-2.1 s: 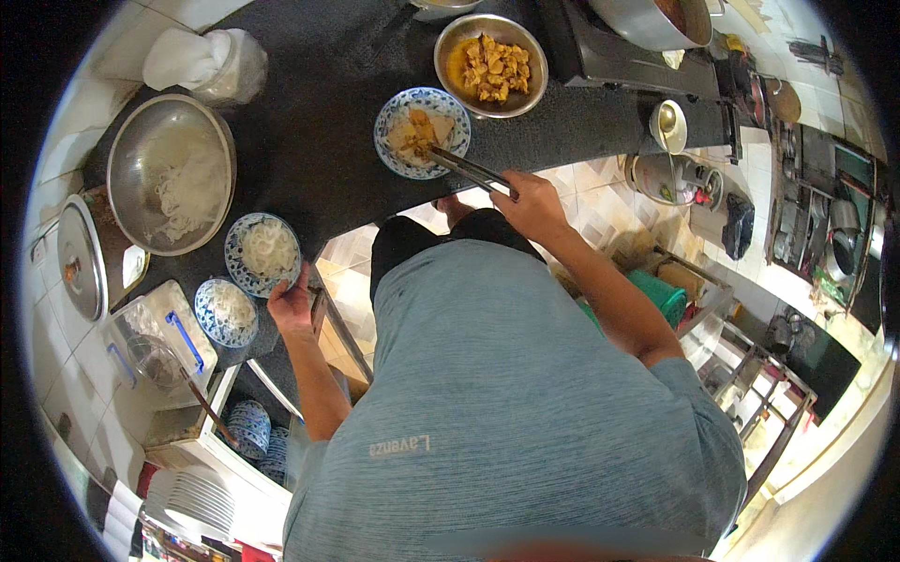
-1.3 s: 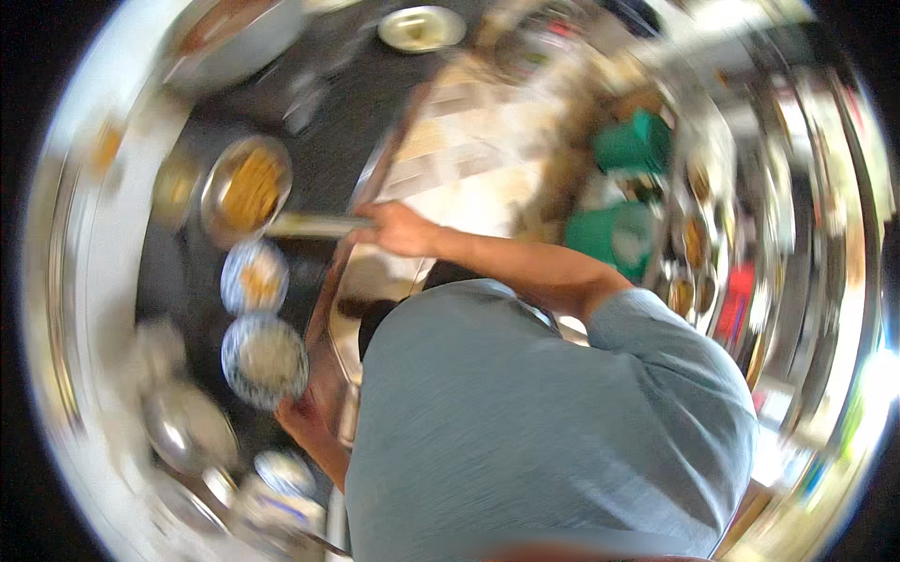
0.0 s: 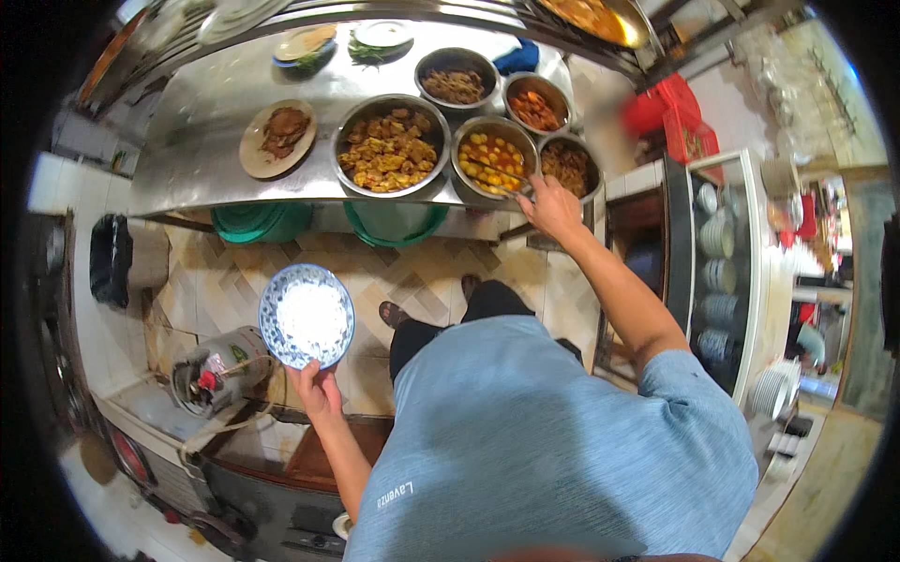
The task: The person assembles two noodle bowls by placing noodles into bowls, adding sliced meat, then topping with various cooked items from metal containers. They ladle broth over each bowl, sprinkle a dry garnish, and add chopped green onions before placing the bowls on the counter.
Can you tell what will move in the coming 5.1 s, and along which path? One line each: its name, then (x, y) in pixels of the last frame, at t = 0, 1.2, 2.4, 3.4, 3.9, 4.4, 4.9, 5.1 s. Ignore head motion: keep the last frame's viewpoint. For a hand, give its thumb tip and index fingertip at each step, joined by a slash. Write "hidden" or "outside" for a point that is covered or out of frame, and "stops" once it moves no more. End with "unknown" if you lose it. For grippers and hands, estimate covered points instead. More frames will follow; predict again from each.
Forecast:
metal tongs: (499, 178) (504, 183) (505, 181) (503, 182) (504, 178) (510, 174) (562, 159) (561, 126)
blue patterned noodle bowl: (307, 318) (378, 203) (364, 224) (351, 229) (350, 235) (356, 232) (362, 215) (383, 193)
left hand: (314, 365)/(287, 341) (366, 242)/(345, 216) (358, 264)/(334, 238) (347, 271)/(323, 246) (346, 277)/(321, 251) (351, 273)/(325, 248) (354, 257)/(330, 230) (371, 234)/(348, 206)
right hand: (520, 198)/(534, 182) (520, 198)/(528, 195) (523, 195)/(530, 192) (522, 195)/(529, 191) (522, 193)/(530, 189) (529, 191)/(538, 182) (563, 169)/(572, 170) (572, 139)/(581, 131)

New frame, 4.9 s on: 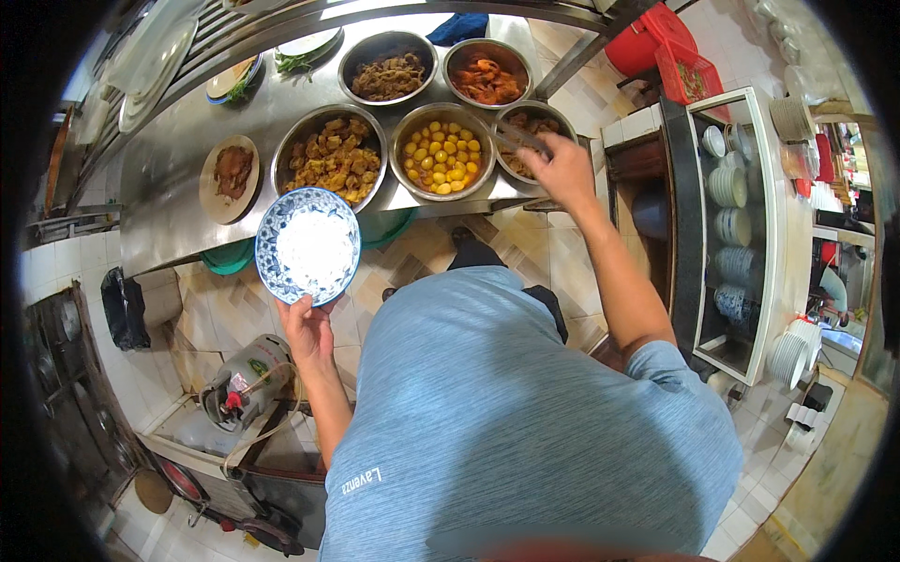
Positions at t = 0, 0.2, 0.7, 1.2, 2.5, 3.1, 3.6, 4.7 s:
metal tongs: (520, 138) (520, 92) (527, 72) (521, 73) (461, 104) (395, 82) (424, 64) (394, 73)
blue patterned noodle bowl: (308, 247) (321, 224) (406, 132) (413, 138) (372, 131) (306, 188) (313, 170) (337, 124)
orange cooked shrimp: hidden hidden (487, 56) (407, 135) (365, 128) (300, 188) (306, 170) (330, 125)
orange cooked shrimp: hidden hidden hidden hidden (385, 139) (327, 185) (333, 168) (355, 127)
left hand: (307, 297)/(284, 267) (314, 278)/(292, 243) (390, 174)/(373, 150) (395, 179)/(376, 154) (358, 171)/(342, 150) (304, 233)/(287, 214) (308, 216)/(293, 195) (329, 160)/(313, 149)
right hand: (521, 151)/(535, 146) (535, 107)/(545, 94) (561, 90)/(558, 94) (535, 89)/(544, 82) (478, 117)/(484, 94) (421, 91)/(437, 82) (438, 74)/(456, 67) (438, 78)/(445, 75)

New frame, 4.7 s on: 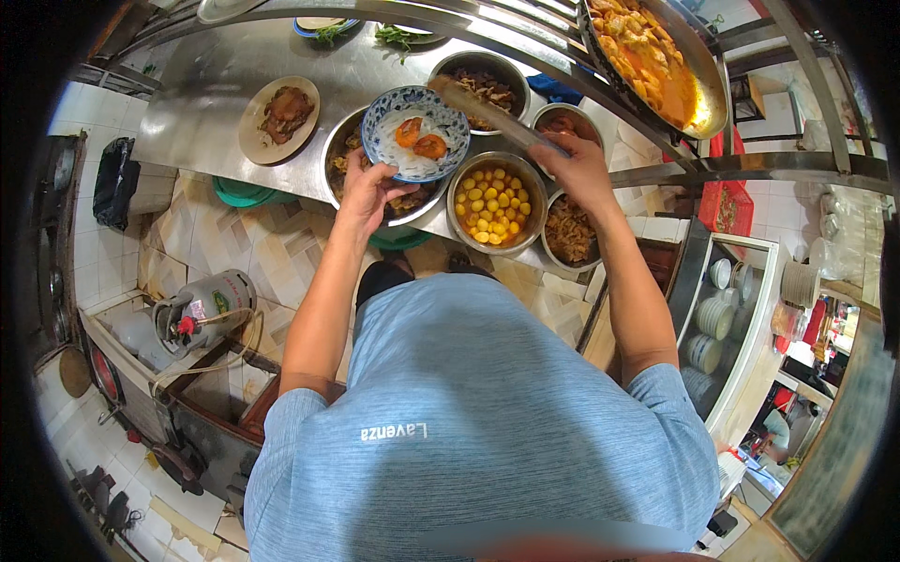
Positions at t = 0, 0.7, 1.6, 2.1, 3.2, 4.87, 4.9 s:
metal tongs: (495, 118) (454, 149) (488, 102) (514, 103) (381, 441) (346, 518) (348, 510)
blue patterned noodle bowl: (415, 133) (384, 160) (366, 153) (359, 176) (409, 496) (404, 522) (404, 522)
orange cooked shrimp: (430, 146) (406, 169) (383, 160) (380, 183) (415, 494) (406, 529) (406, 529)
left hand: (393, 168)/(379, 144) (367, 202)/(352, 171) (354, 200)/(342, 170) (354, 217)/(338, 189) (427, 479)/(411, 476) (558, 488)/(559, 490) (554, 486)/(555, 486)
right hand: (533, 149)/(537, 144) (482, 172)/(493, 156) (502, 127)/(522, 118) (531, 124)/(548, 115) (403, 440)/(395, 425) (366, 510)/(365, 501) (368, 504)/(367, 495)

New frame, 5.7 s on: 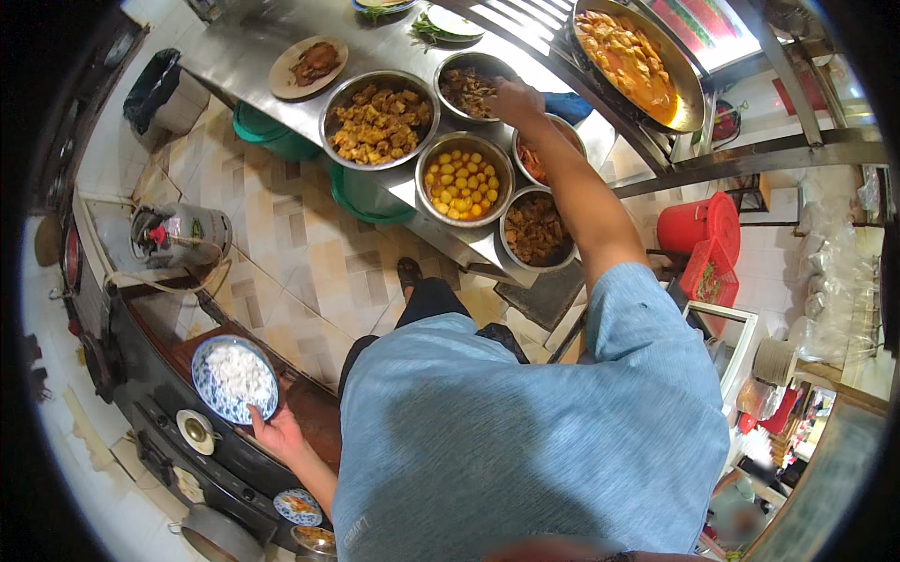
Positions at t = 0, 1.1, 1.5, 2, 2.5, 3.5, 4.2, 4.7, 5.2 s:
metal tongs: (489, 89) (493, 102) (492, 102) (498, 95) (504, 116) (460, 92) (426, 103) (424, 97) (505, 108)
blue patterned noodle bowl: (235, 379) (269, 81) (293, 47) (376, 33) (371, 39) (375, 32) (367, 37) (371, 42) (358, 47)
left hand: (248, 407)/(248, 389) (269, 155)/(279, 146) (293, 118)/(305, 112) (370, 77)/(377, 84) (360, 87)/(370, 94) (370, 79)/(383, 87) (358, 89)/(375, 96) (356, 94)/(372, 101) (344, 95)/(363, 100)
right hand: (489, 99)/(500, 89) (497, 121)/(513, 107) (498, 123)/(515, 114) (500, 119)/(520, 107) (514, 128)/(529, 119) (476, 115)/(493, 101) (453, 126)/(468, 104) (443, 125)/(462, 107) (502, 119)/(521, 114)

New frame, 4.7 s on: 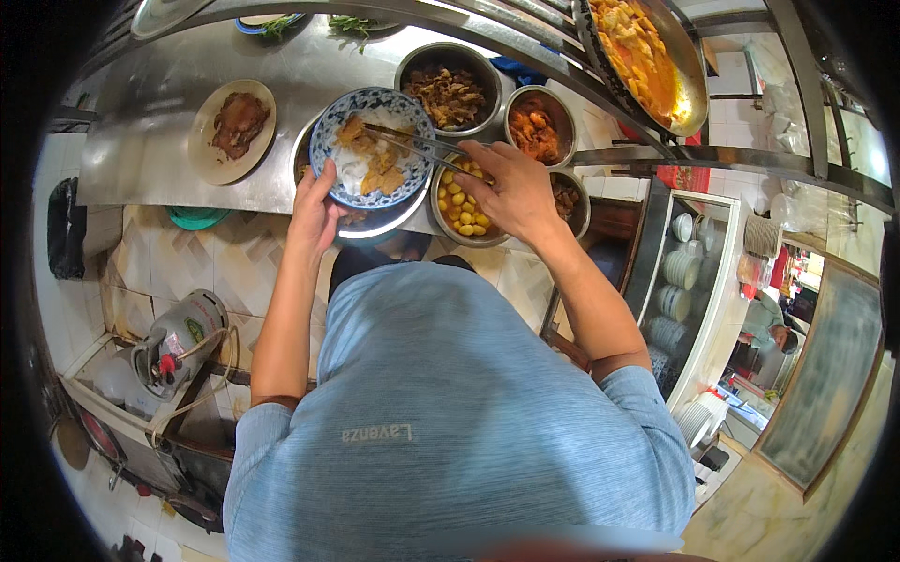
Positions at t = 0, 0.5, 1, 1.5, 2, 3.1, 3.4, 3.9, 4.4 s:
metal tongs: (422, 148) (484, 101) (451, 161) (487, 109) (473, 126) (481, 123) (506, 124) (479, 91) hidden
blue patterned noodle bowl: (373, 148) (362, 154) (364, 146) (361, 162) (361, 160) (361, 171) (379, 176) (378, 252) (368, 357)
left hand: (326, 161)/(340, 151) (314, 169)/(330, 154) (321, 161)/(333, 149) (311, 172)/(325, 157) (313, 168)/(327, 157) (317, 191)/(327, 172) (345, 199)/(347, 182) (356, 298)/(361, 268) (378, 393)/(357, 371)
right hand: (464, 181)/(470, 146) (488, 117)/(502, 102) (494, 189)/(503, 163) (497, 129)/(515, 118) (487, 150)/(508, 135) (498, 147)/(514, 132) (528, 156)/(536, 138) (506, 120)/(514, 99) (421, 81)/(411, 75)

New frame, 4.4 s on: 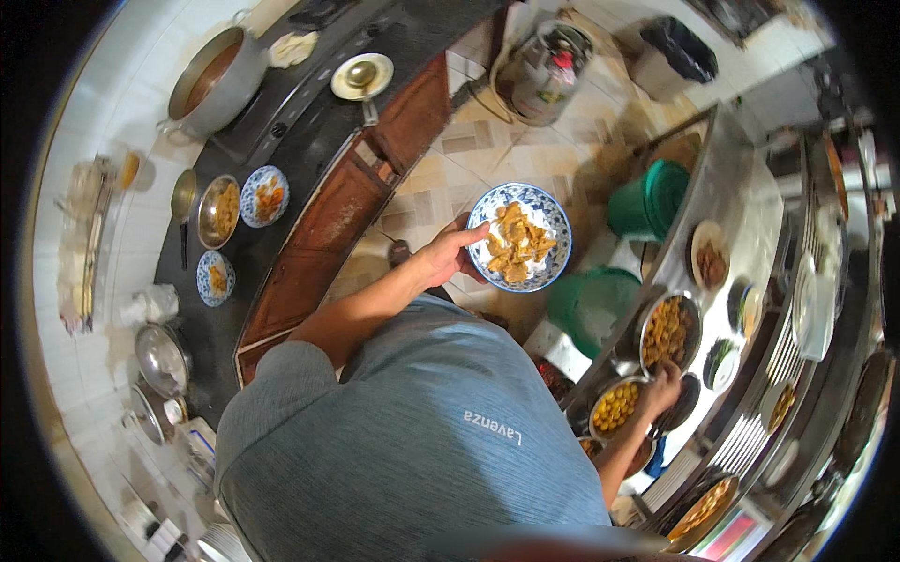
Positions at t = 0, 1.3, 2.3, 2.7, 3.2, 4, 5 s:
blue patterned noodle bowl: (517, 237) (394, 294) (334, 156) (297, 89) (344, 30) (294, 88) (322, 52)
metal ladle: (366, 93) (637, 86) (416, 20) outside outside outside outside
left hand: (483, 223)/(492, 214) (372, 349)/(362, 318) (314, 227)/(316, 192) (265, 123)/(297, 112) (303, 38)/(326, 44) (268, 127)/(290, 109) (286, 71)/(304, 75)
right hand: (663, 369)/(667, 363) (667, 49)/(657, 63) outside outside outside outside outside

